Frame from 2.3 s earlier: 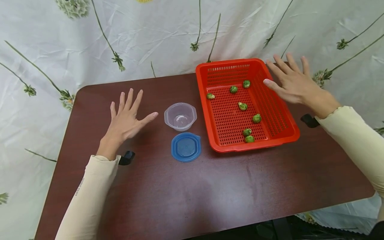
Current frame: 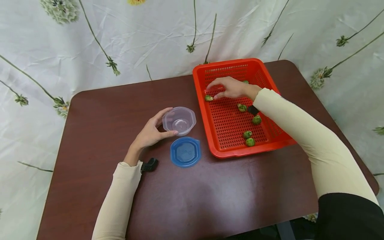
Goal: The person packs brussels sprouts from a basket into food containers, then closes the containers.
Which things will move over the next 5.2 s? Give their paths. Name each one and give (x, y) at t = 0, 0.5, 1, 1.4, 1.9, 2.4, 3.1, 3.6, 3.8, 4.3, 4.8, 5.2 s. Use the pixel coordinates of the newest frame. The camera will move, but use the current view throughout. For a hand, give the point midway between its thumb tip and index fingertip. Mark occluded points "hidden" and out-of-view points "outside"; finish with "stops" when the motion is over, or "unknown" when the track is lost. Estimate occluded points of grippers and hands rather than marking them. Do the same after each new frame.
small pale green brussels sprout: (209, 98) (209, 98) (209, 98) (209, 98) (209, 98) (214, 94) (216, 88) (216, 86) (213, 87) (206, 83) (196, 87) (189, 93)
right hand: (203, 94) (200, 98) (200, 99) (200, 100) (201, 99) (206, 95) (209, 89) (209, 87) (207, 87) (200, 84) (189, 88) (182, 94)

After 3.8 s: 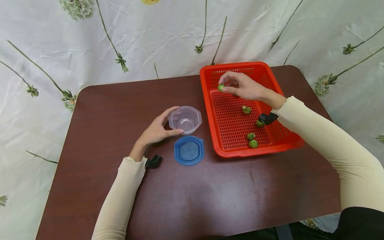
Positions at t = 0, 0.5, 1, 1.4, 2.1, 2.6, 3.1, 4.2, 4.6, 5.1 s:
small pale green brussels sprout: (221, 87) (215, 83) (205, 87) (198, 92) (187, 105) (182, 111) (179, 116) (182, 123) (183, 124) (178, 127)
right hand: (214, 88) (208, 84) (197, 88) (190, 94) (180, 106) (174, 113) (170, 118) (173, 124) (174, 122) (172, 118)

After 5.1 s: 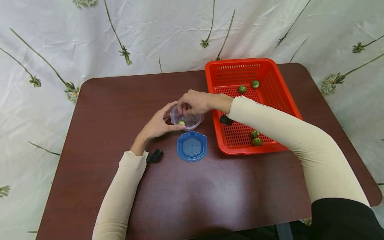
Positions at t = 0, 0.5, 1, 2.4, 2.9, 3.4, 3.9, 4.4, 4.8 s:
right hand: (177, 113) (178, 106) (190, 98) (231, 101) (236, 105) (240, 107) stops

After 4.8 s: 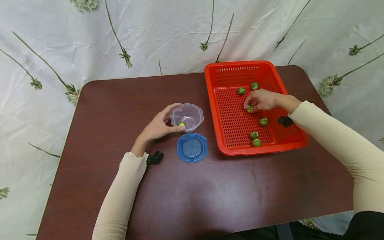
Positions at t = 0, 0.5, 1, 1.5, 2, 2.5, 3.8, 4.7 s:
leafy green brussels sprout: (250, 109) (250, 108) (248, 106) (245, 104) (241, 100) (238, 98) (230, 97) (222, 95)
right hand: (240, 110) (240, 110) (238, 107) (236, 105) (233, 101) (230, 100) (222, 99) (214, 98)

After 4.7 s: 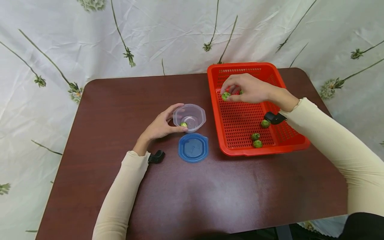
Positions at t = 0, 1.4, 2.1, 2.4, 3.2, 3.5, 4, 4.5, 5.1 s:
leafy green brussels sprout: (226, 96) (214, 101) (211, 102) (210, 104) (203, 108) (200, 110) (196, 114) (192, 115) (193, 115)
right hand: (217, 98) (205, 103) (202, 104) (200, 106) (193, 111) (191, 112) (187, 115) (183, 116) (184, 117)

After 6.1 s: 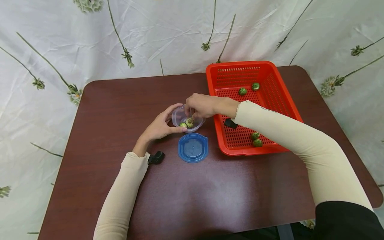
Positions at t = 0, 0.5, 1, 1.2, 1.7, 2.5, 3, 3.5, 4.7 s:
right hand: (183, 117) (183, 113) (192, 107) (200, 103) (218, 103) (240, 117) (250, 122) (255, 122) (257, 123)

